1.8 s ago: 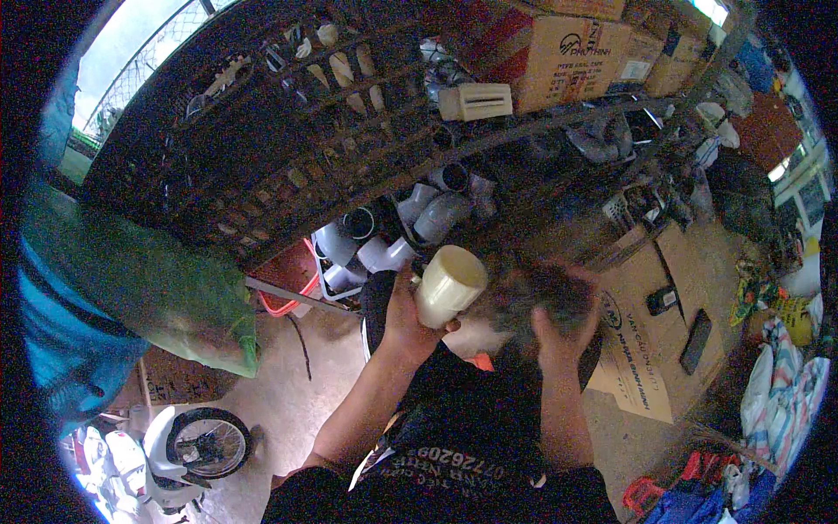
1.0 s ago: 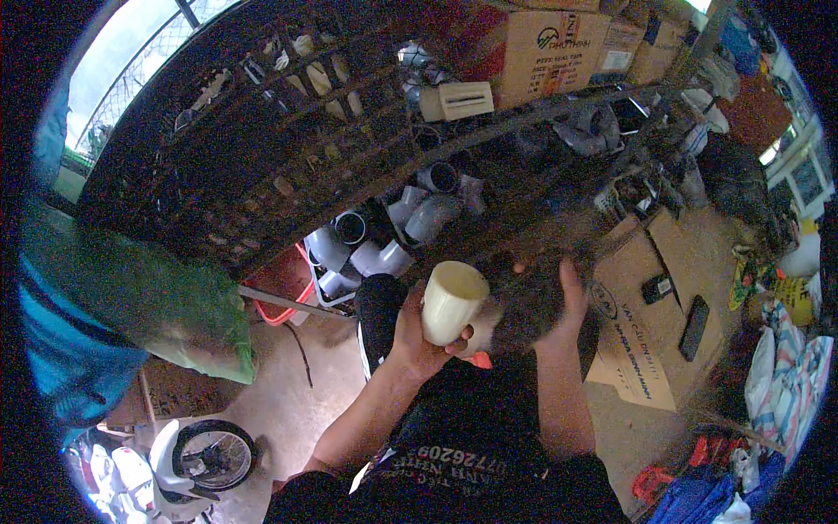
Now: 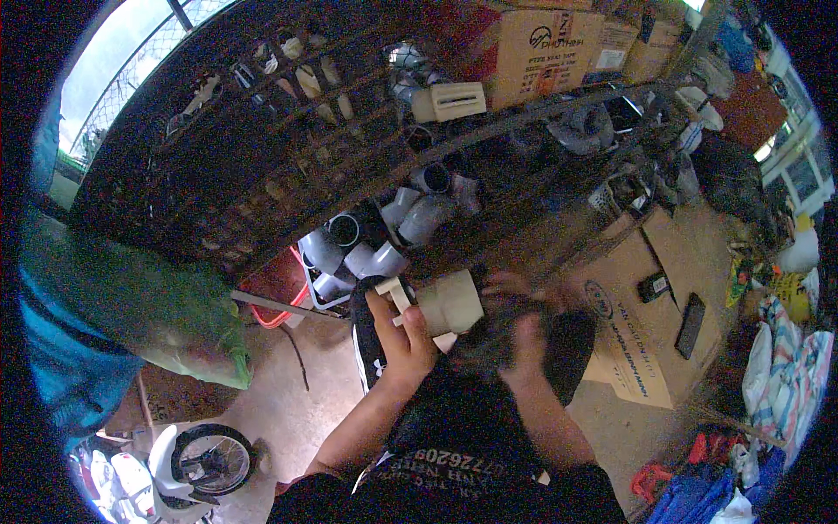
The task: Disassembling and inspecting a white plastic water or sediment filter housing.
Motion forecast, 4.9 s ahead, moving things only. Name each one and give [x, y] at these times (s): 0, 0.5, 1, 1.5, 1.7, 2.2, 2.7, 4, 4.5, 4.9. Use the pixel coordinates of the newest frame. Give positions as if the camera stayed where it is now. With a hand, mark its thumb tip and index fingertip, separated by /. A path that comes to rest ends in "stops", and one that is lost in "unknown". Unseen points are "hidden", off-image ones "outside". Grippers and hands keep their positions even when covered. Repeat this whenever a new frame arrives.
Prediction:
cream plastic housing tube: [449, 304] [449, 315] [457, 318] [462, 299] [461, 304] [490, 306] [497, 300] [459, 302] [454, 290] [454, 304]
dark cleaning rag: [498, 334] [496, 323] [488, 361] [494, 320] [497, 337] [504, 340] [513, 336] [517, 303] [552, 291] [512, 313]
small white valve flap with black seal: [395, 296] [420, 328] [405, 282] [420, 290] [412, 280] [417, 287] [427, 312] [411, 294] [398, 276] [411, 290]
left hand: [403, 311]/[365, 285] [445, 349]/[406, 306] [409, 301]/[406, 279] [440, 304]/[410, 280] [429, 292]/[413, 276] [427, 302]/[409, 275] [441, 326]/[420, 288] [444, 331]/[441, 278] [446, 320]/[436, 263] [450, 330]/[447, 275]
right hand: [527, 315]/[508, 278] [471, 314]/[496, 293] [440, 357]/[479, 333] [472, 304]/[501, 283] [470, 326]/[487, 304] [524, 283]/[497, 277] [534, 282]/[510, 272] [503, 329]/[520, 277] [555, 298]/[567, 273] [516, 328]/[519, 279]

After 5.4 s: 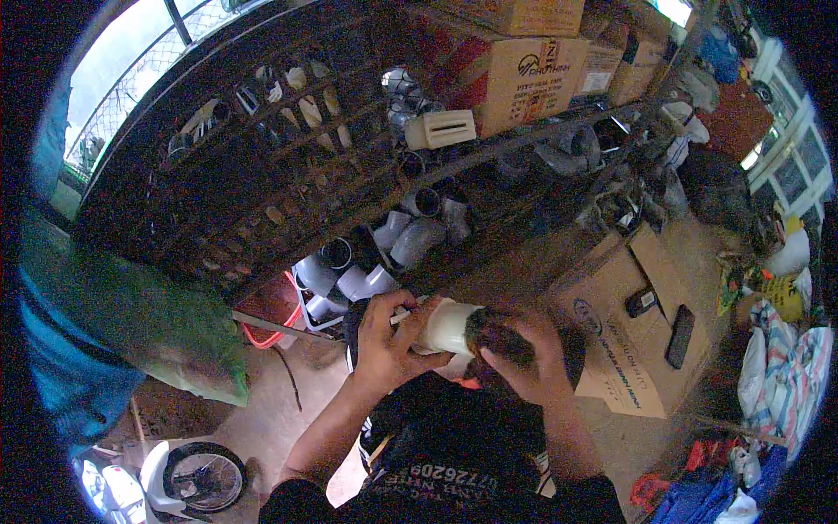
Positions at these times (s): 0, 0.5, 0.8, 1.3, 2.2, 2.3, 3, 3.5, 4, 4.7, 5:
cream plastic housing tube: [450, 326] [461, 334] [477, 329] [452, 329] [470, 361] [480, 369] [454, 358] [447, 352] [461, 352] [457, 340] [399, 318]
dark cleaning rag: [499, 343] [507, 340] [520, 351] [518, 353] [526, 358] [532, 365] [504, 384] [503, 366] [514, 353] [514, 351] [567, 313]
small white valve flap with black seal: [402, 317] [419, 335] [391, 330] hidden hidden hidden hidden hidden hidden hidden hidden
left hand: [442, 355]/[437, 303] [435, 358]/[455, 317] [448, 349]/[427, 289] [411, 333]/[431, 298] [468, 404]/[458, 319] [475, 413]/[471, 328] [455, 403]/[447, 320] [425, 366]/[437, 325] [450, 391]/[433, 317] [448, 374]/[424, 308] [390, 348]/[375, 301]
right hand: [486, 356]/[495, 326] [481, 354]/[498, 303] [480, 368]/[495, 311] [506, 374]/[521, 338] [491, 371]/[508, 337] [502, 364]/[513, 332] [486, 362]/[489, 336] [497, 376]/[497, 348] [501, 342]/[493, 326] [507, 348]/[489, 332] [596, 327]/[568, 291]

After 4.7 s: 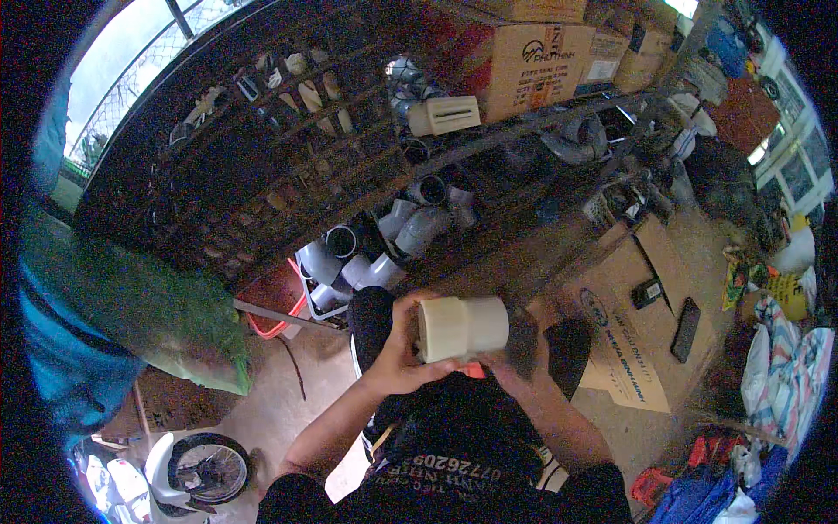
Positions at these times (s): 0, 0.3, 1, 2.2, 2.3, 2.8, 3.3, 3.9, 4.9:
cream plastic housing tube: [462, 327] [404, 305] [439, 335] [451, 322] [429, 310] [440, 346] [452, 347] [441, 308] [436, 322]
dark cleaning rag: [520, 341] [574, 302] [498, 324] [503, 310] [485, 322] [495, 372] [501, 374] [501, 315] [489, 340]
small white valve flap with black seal: hidden hidden hidden hidden [423, 362] [423, 385] [424, 385] [414, 348] hidden
left hand: [453, 362]/[429, 295] [395, 336]/[380, 288] [447, 376]/[419, 305] [450, 356]/[412, 302] [421, 336]/[405, 299] [428, 363]/[417, 319] [432, 364]/[428, 312] [429, 320]/[416, 278] [436, 348]/[416, 286]
right hand: [513, 337]/[495, 320] [604, 317]/[575, 280] [460, 336]/[491, 290] [524, 292]/[515, 277] [515, 310]/[504, 285] [511, 360]/[491, 330] [502, 369]/[494, 331] [488, 339]/[496, 286] [481, 328]/[482, 304]

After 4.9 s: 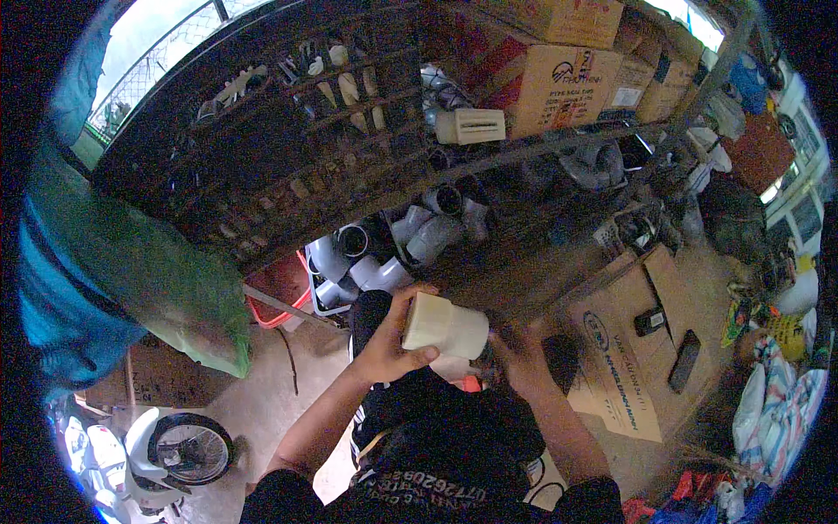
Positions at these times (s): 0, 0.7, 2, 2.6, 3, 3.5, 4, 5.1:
cream plastic housing tube: [446, 326] [445, 308] [453, 314] [456, 334] [445, 309] [456, 322] [456, 330] [461, 311]
dark cleaning rag: [495, 351] [522, 317] [507, 330] [505, 334] [495, 335] [494, 358] [507, 351] [462, 361]
left hand: [444, 352]/[430, 289] [423, 303]/[443, 298] [448, 339]/[440, 279] [453, 358]/[449, 301] [427, 309]/[424, 287] [454, 359]/[447, 283] [452, 369]/[444, 291] [452, 343]/[440, 288]
right hand: [488, 338]/[492, 316] [509, 327]/[551, 282] [479, 344]/[501, 311] [473, 350]/[488, 315] [491, 356]/[512, 308] [492, 338]/[480, 332] [504, 340]/[489, 328] [449, 375]/[470, 355]

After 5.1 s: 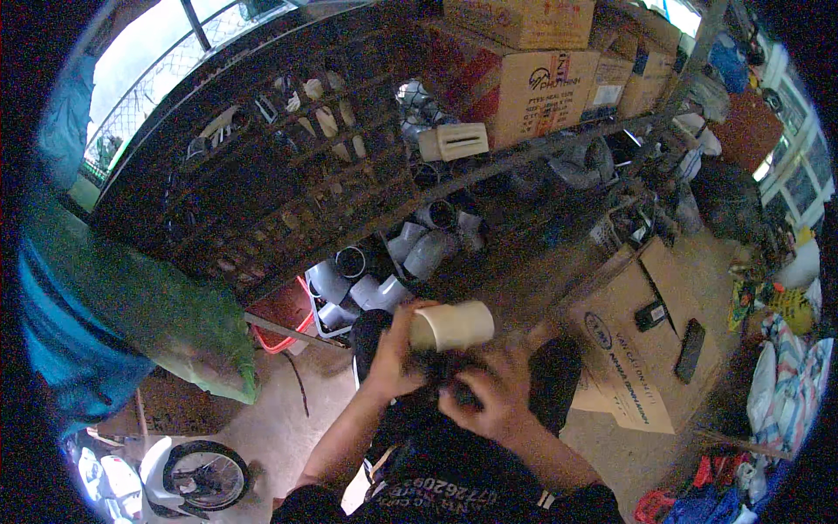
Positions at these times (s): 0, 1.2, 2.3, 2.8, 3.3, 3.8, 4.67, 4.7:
cream plastic housing tube: [452, 326] [440, 344] [445, 352] [420, 317] [455, 342] [538, 304] [629, 307] [631, 305]
dark cleaning rag: [456, 375] [499, 323] [489, 308] [502, 328] hidden hidden hidden hidden
small white valve flap with black seal: hidden hidden hidden [416, 362] [413, 336] [411, 310] [435, 323] [441, 324]
left hand: [446, 357]/[429, 305] [450, 371]/[424, 310] [459, 385]/[438, 318] [379, 322]/[430, 313] [424, 329]/[460, 325] [407, 314]/[411, 288] [430, 340]/[432, 309] [431, 340]/[435, 310]
right hand: [444, 389]/[463, 369] [471, 324]/[496, 334] [477, 302]/[484, 284] [507, 322]/[526, 292] [440, 380]/[457, 318] [523, 321]/[545, 296] [611, 315]/[632, 308] [614, 314]/[634, 309]

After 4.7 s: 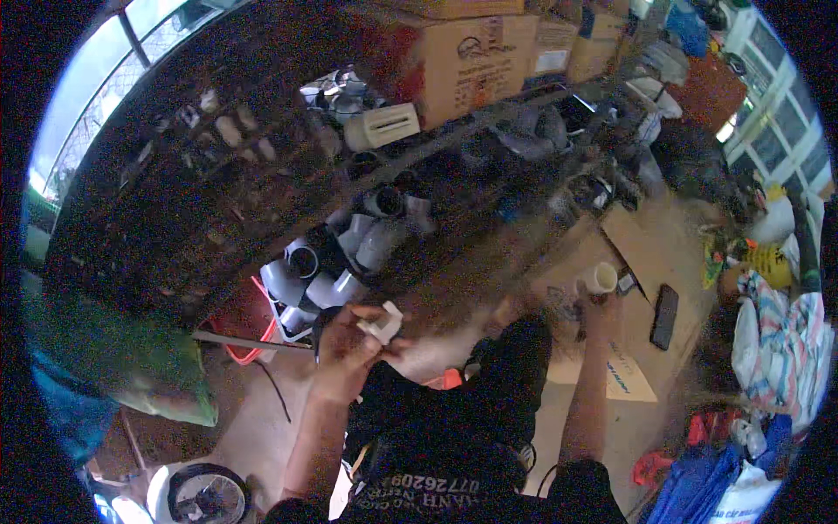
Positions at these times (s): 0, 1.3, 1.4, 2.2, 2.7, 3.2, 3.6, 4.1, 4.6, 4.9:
small white valve flap with black seal: [384, 324] [373, 381] [371, 378] [356, 323] [356, 355] [363, 364] [373, 357] [387, 348] [389, 354] [409, 344]
cream slotted plastic strainer: [382, 126] [382, 129] [382, 116] [407, 320] [412, 354] [415, 357] [416, 347] [407, 344] [403, 349] [413, 342]
left hand: [373, 342]/[377, 309] [367, 385]/[366, 383] [364, 384]/[361, 382] [359, 345]/[343, 301] [365, 382]/[333, 329] [373, 398]/[342, 350] [390, 379]/[360, 337] [426, 373]/[375, 341] [424, 384]/[377, 334] [409, 394]/[376, 345]
right hand: [581, 290]/[602, 283] [416, 137]/[398, 103] [416, 136]/[409, 98] [398, 346]/[417, 294] [395, 378]/[409, 324] [393, 386]/[407, 331] [396, 377]/[414, 325] [396, 376]/[411, 323] [393, 377]/[410, 325] [396, 374]/[417, 322]

